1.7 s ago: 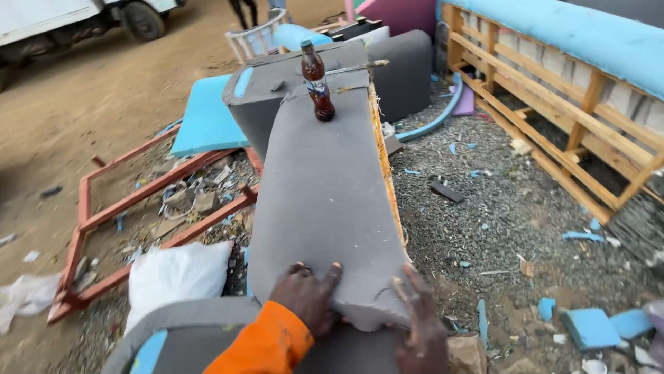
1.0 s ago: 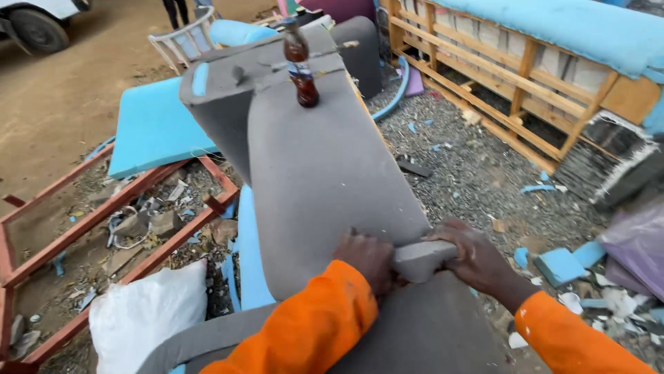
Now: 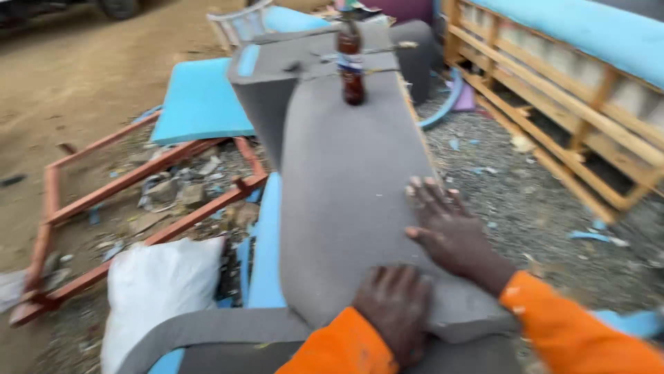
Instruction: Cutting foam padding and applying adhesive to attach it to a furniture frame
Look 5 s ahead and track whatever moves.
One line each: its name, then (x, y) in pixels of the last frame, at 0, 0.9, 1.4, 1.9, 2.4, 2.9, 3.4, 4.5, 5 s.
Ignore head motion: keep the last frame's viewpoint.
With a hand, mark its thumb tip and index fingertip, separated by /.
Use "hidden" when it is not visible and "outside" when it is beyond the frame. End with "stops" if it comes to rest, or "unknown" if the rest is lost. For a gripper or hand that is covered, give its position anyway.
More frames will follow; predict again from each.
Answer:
large grey foam sheet: (358, 197) (358, 197) (358, 197) (358, 197) (358, 197) (358, 197) (365, 190) (373, 179) (377, 161)
left hand: (420, 316)/(422, 283) (352, 322)/(339, 293) (347, 301)/(351, 269) (347, 291)/(351, 266) (371, 336)/(340, 287) (400, 368)/(385, 258) (406, 327)/(403, 269) (398, 297)/(393, 279) (384, 334)/(385, 275)
right hand: (410, 221)/(409, 179) (381, 346)/(355, 281) (395, 303)/(366, 267) (382, 315)/(363, 265) (393, 340)/(361, 264) (457, 344)/(420, 275) (450, 327)/(429, 274) (451, 309)/(442, 276) (469, 340)/(444, 277)

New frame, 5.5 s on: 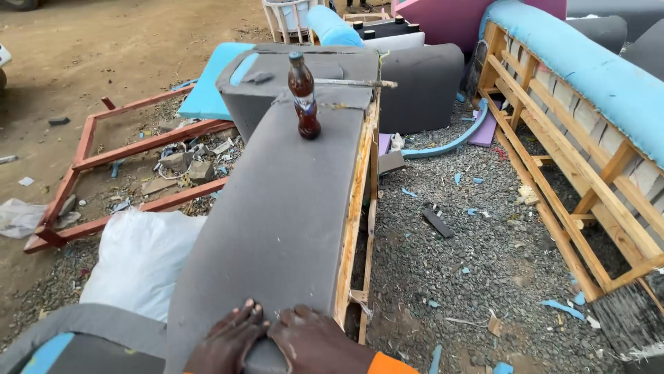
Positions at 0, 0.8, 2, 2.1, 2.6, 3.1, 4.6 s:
long blade with wrapped handle: (354, 82) (354, 82) (398, 205) (405, 222) (211, 372) (183, 368) outside
left hand: (251, 354)/(268, 326) (252, 336)/(266, 318) (255, 351)/(266, 321) outside/(263, 322) outside outside outside
right hand: outside/(275, 338) (378, 159)/(371, 140) unknown

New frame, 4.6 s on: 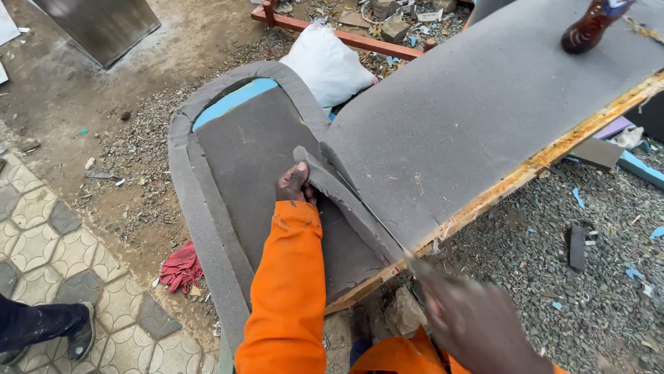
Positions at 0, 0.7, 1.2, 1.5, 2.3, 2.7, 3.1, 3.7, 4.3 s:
long blade with wrapped handle: (386, 231) (388, 242) (429, 297) (415, 291) (465, 135) (467, 137) (472, 143) stops
grey foam strip: (342, 205) (343, 196) (341, 202) (329, 204) (199, 223) hidden hidden hidden hidden
left hand: (305, 164)/(301, 185) (312, 167)/(310, 178) (350, 221)/(319, 197) (331, 220)/(301, 199) (304, 234)/(263, 184) (362, 219)/(403, 175) (360, 218)/(399, 178) (358, 214)/(407, 173) (391, 187)/(419, 177)
right hand: (427, 301)/(407, 252) (417, 300)/(403, 254) (476, 359)/(451, 316) (454, 357)/(433, 300) (501, 175)/(499, 158) (478, 187)/(483, 159) (390, 245)/(434, 180) (388, 242)/(416, 190) (398, 234)/(418, 179)

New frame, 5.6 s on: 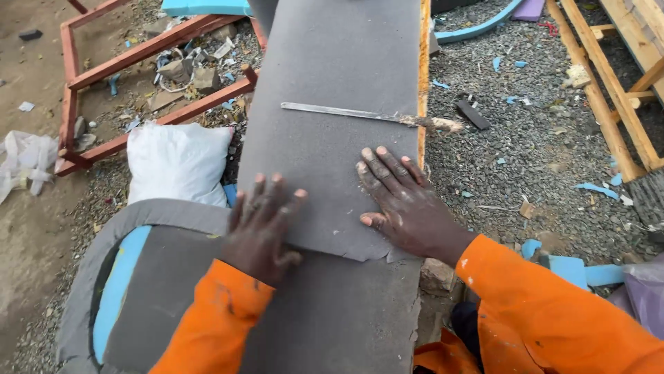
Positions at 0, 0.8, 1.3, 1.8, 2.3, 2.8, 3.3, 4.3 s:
long blade with wrapped handle: (373, 115) (373, 115) (373, 115) (373, 115) (373, 115) (373, 115) (373, 115) (389, 289)
large grey foam sheet: (337, 104) (337, 104) (337, 104) (337, 104) (337, 104) (337, 104) (337, 104) (349, 115)
left hand: (310, 263)/(303, 194) (284, 243)/(294, 177) (292, 253)/(296, 173) (272, 243)/(241, 184) (273, 223)/(243, 215) (268, 222)/(243, 205) (296, 234)/(273, 181) (292, 212)/(279, 194)
right hand: (356, 225)/(359, 168) (338, 239)/(297, 193) (322, 238)/(308, 205) (308, 257)/(299, 196) (267, 232)/(257, 185) (265, 219)/(264, 188) (283, 210)/(294, 172) (495, 302)/(463, 267)

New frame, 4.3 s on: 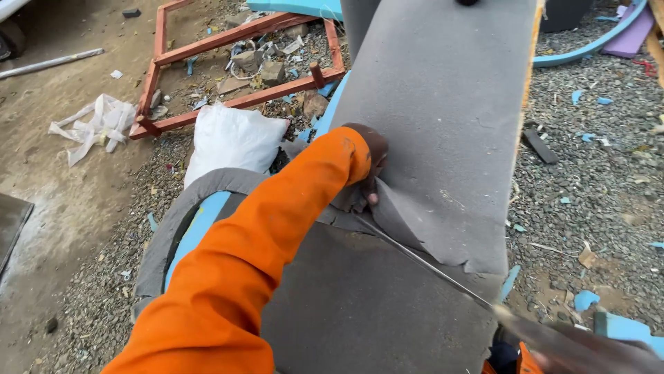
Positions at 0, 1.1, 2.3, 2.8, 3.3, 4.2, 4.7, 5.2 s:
long blade with wrapped handle: (462, 289) (377, 238) (355, 221) (377, 238) (434, 271) (433, 243) (472, 262) (538, 209)
left hand: (370, 195)/(361, 176) (368, 206)/(366, 174) (366, 202)/(363, 173) (372, 196)/(365, 176) (372, 196)/(363, 176) (369, 195)/(364, 178) (372, 195)/(366, 176) (378, 170)/(363, 168)
right hand: (591, 323)/(562, 278) (422, 295)/(402, 255) (385, 250)/(362, 226) (426, 276)/(393, 248) (511, 325)/(445, 279) (506, 268)/(455, 243) (567, 307)/(500, 268) (511, 289)/(489, 257)

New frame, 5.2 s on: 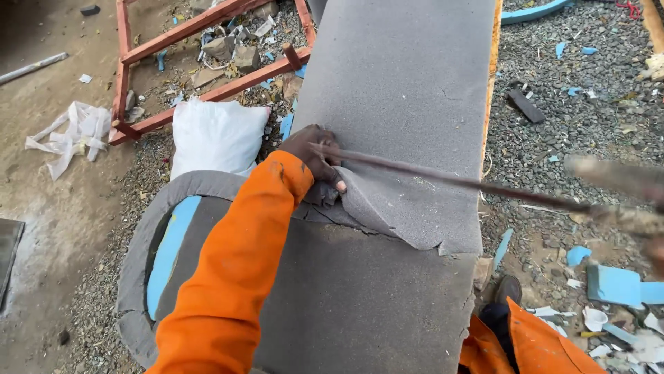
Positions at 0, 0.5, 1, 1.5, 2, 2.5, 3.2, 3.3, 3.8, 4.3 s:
long blade with wrapped handle: (503, 191) (366, 196) (351, 126) (353, 114) (357, 117) (359, 121) (360, 122) (358, 124) (358, 123) (361, 117)
large grey foam sheet: (396, 104) (391, 97) (397, 64) (402, 63) (406, 64) (409, 69) (408, 69) (406, 73) (409, 72) (411, 62)
small grey foam scrap: hidden hidden (350, 212) (364, 220) (368, 223) (366, 225) (369, 222) (367, 223) (364, 220) (327, 197)
left hand: (346, 163)/(332, 162) (354, 224)/(357, 170) (355, 163)/(334, 148) (343, 222)/(359, 208) (353, 219)/(359, 211) (348, 223)/(361, 210) (355, 216)/(357, 210) (354, 215)/(356, 206) (345, 208)/(348, 213) (304, 196)/(280, 172)
right hand: (479, 276)/(458, 246) (384, 261)/(409, 190) (385, 158)/(387, 126) (387, 168)/(383, 123) (390, 174)/(381, 113) (388, 177)/(384, 116) (391, 178)/(381, 119) (390, 179)/(380, 120) (389, 179)/(381, 121) (399, 176)/(387, 123)

